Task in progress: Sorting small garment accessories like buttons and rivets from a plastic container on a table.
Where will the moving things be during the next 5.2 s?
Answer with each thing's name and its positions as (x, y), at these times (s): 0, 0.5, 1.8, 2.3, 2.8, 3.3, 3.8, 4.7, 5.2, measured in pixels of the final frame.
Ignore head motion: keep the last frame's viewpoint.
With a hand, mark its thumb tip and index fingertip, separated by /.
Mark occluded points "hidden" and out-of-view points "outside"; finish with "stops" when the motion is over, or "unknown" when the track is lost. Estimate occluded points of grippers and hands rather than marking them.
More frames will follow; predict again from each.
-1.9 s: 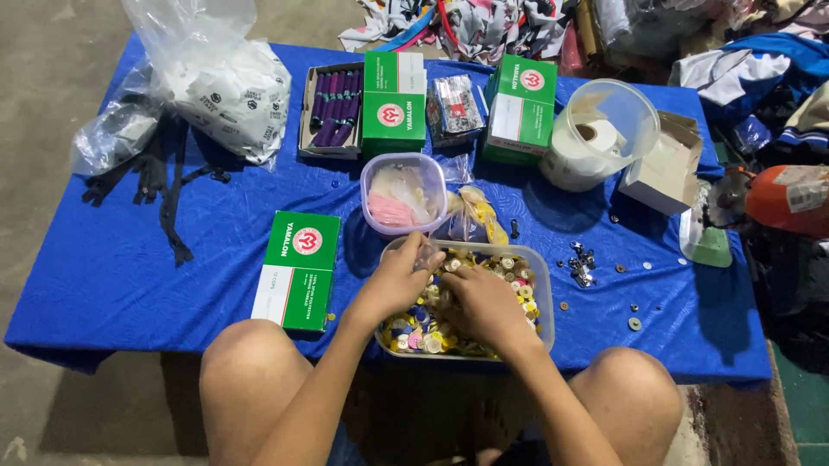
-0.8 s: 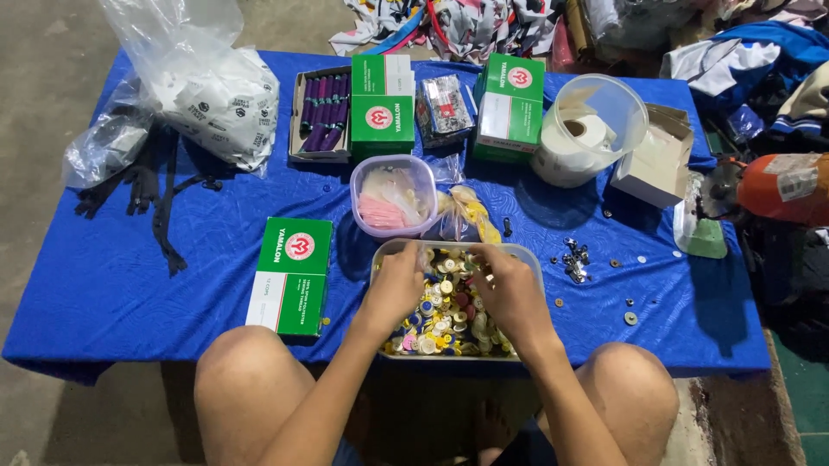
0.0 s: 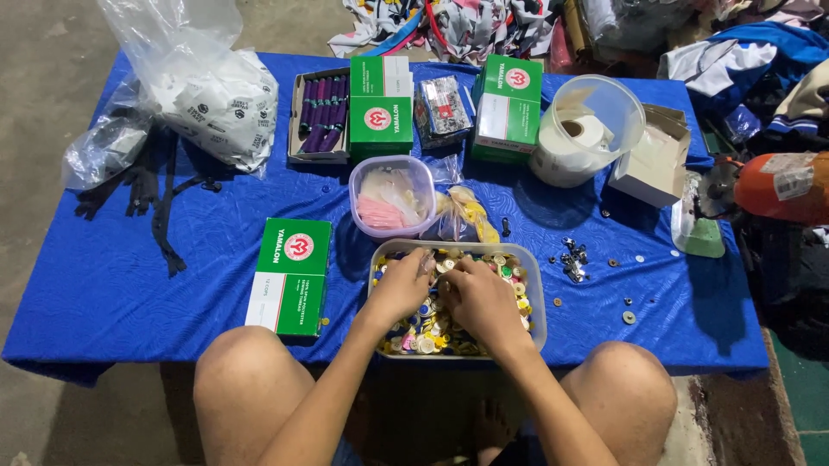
small clear plastic bag: (426, 264) (425, 267) (402, 249) (408, 253) (411, 256) (414, 258) (418, 264) (419, 260) (422, 254)
left hand: (432, 268)/(432, 260) (436, 266)/(432, 262) (428, 241)/(428, 242) (430, 244)/(430, 246) (430, 249)/(429, 247) (432, 254)/(429, 248) (432, 258)/(432, 254) (440, 254)/(439, 253) (442, 252)/(447, 242)
right hand: (448, 293)/(448, 288) (448, 298)/(449, 288) (428, 306)/(424, 291) (416, 323)/(410, 318) (413, 326)/(409, 316) (415, 328)/(410, 323) (409, 331)/(414, 320) (468, 265)/(458, 260) (475, 257)/(457, 252)

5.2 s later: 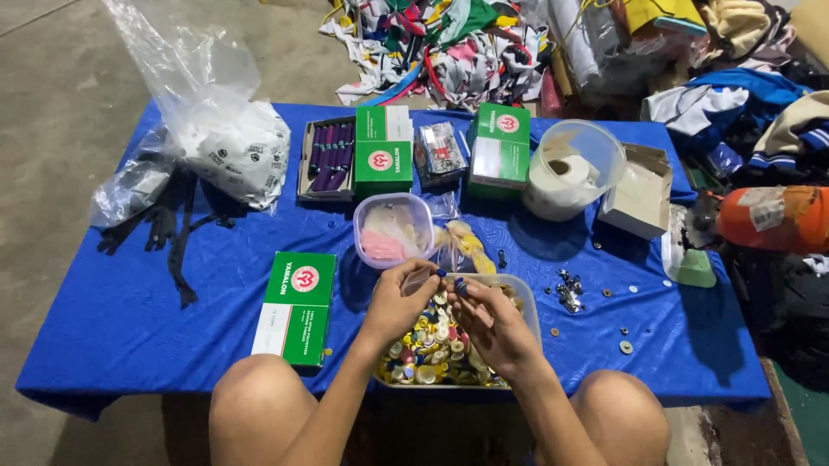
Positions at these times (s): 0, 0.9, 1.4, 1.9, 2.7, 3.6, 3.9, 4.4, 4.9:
small clear plastic bag: (418, 283) (433, 307) (429, 305) (430, 297) (422, 295) (428, 310) (428, 309) (423, 303) (419, 298)
blue buttons: (459, 286) (456, 305) (452, 299) (450, 291) (446, 295) (452, 298) (447, 300) (445, 294) hidden
left hand: (438, 282)/(442, 272) (449, 315)/(452, 301) (443, 296)/(447, 295) (446, 300)/(448, 289) (443, 287)/(448, 282) (444, 306)/(446, 300) (448, 312)/(444, 299) (437, 295)/(443, 289) (440, 297)/(446, 286)
right hand: (468, 286)/(453, 281) (475, 276)/(441, 266) (476, 272)/(434, 264) (472, 275)/(436, 267) (468, 276)/(433, 264) (465, 282)/(439, 267) (460, 281)/(433, 267) (460, 283)/(432, 270) (451, 288)/(434, 274)

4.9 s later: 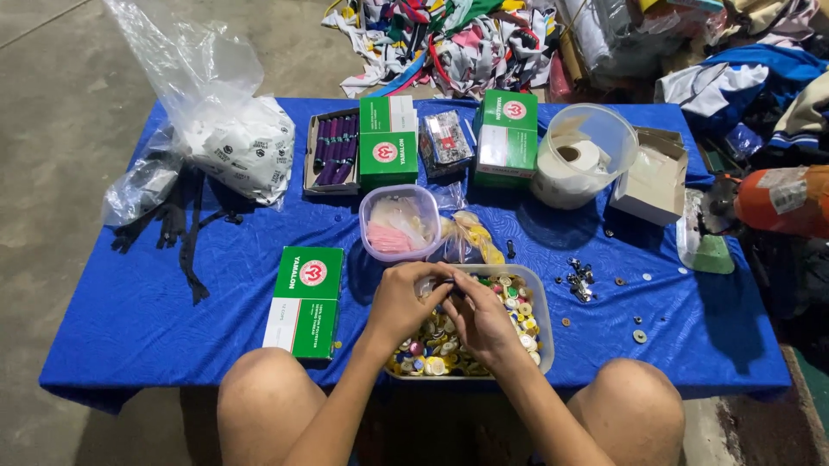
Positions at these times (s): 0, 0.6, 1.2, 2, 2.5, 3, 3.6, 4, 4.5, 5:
small clear plastic bag: (427, 289) (425, 289) (434, 298) (444, 295) (457, 295) (440, 294) (451, 290) (468, 287) (465, 291) (461, 301)
blue buttons: hidden hidden (457, 293) (497, 280) hidden hidden hidden hidden hidden hidden
left hand: (449, 286)/(454, 276) (446, 289)/(443, 283) (447, 293)/(459, 285) (462, 298)/(457, 273) (467, 317)/(465, 270) (468, 311)/(448, 273) (465, 290)/(462, 276) (456, 284)/(478, 294) (452, 286)/(467, 306) (472, 290)/(483, 288)
right hand: (460, 277)/(442, 264) (450, 281)/(437, 270) (465, 283)/(447, 271) (504, 259)/(484, 257) (489, 292)/(468, 280) (494, 288)/(477, 280) (456, 305)/(454, 297) (482, 288)/(482, 280) (475, 299)/(469, 292) (478, 304)/(468, 298)

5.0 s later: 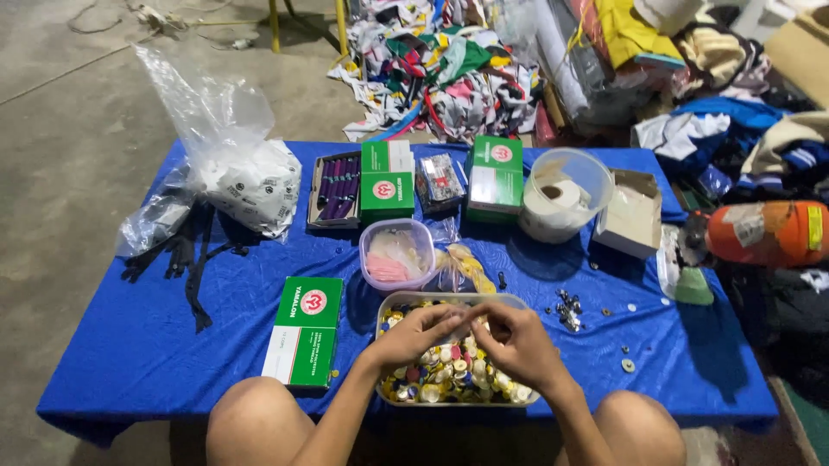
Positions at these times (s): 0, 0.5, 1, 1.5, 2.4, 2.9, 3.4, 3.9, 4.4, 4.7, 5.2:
small clear plastic bag: (455, 324) (454, 328) (446, 311) (449, 320) (445, 320) (404, 305) (396, 291) (398, 292) (396, 289) (390, 286) (381, 281)
left hand: (465, 312)/(476, 311) (466, 321)/(472, 313) (462, 315)/(449, 299) (465, 329)/(454, 306) (456, 330)/(450, 304) (391, 268)/(417, 271) (376, 251)/(397, 256) (370, 247)/(402, 254) (357, 247)/(402, 257) (361, 248)/(401, 265) (352, 246)/(395, 259)
right hand: (471, 326)/(461, 320) (465, 330)/(455, 323) (472, 314)/(458, 294) (483, 318)/(458, 292) (459, 319)/(447, 289) (466, 321)/(463, 316) (402, 353)/(403, 328) (405, 357)/(404, 349) (407, 343)/(403, 336) (404, 363)/(399, 356) (402, 328)/(398, 323)

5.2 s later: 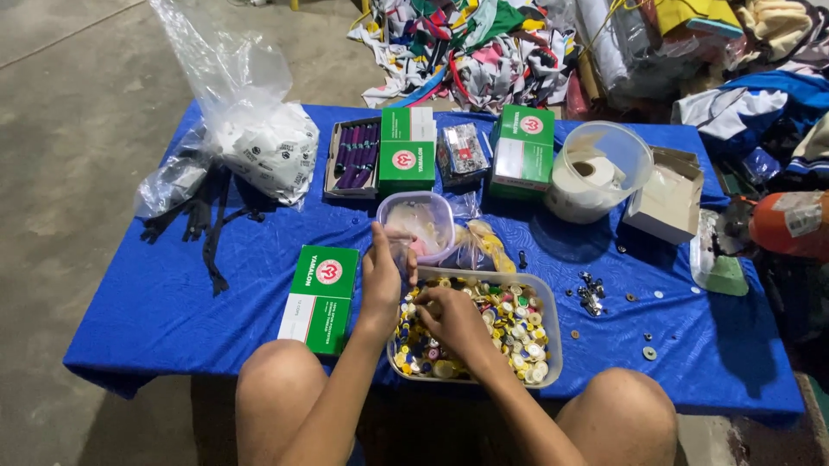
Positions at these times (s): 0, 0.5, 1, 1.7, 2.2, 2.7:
small clear plastic bag: (400, 263) (406, 263) (414, 268) (435, 309) stops
left hand: (372, 224)/(415, 241) (379, 224)/(420, 242) (406, 230)/(429, 241) (455, 271)/(461, 289) stops
right hand: (419, 311)/(415, 306) (405, 352)/(402, 328) (405, 348)/(398, 334) (458, 297)/(461, 283) (472, 297)/(462, 280) (483, 298)/(466, 277)

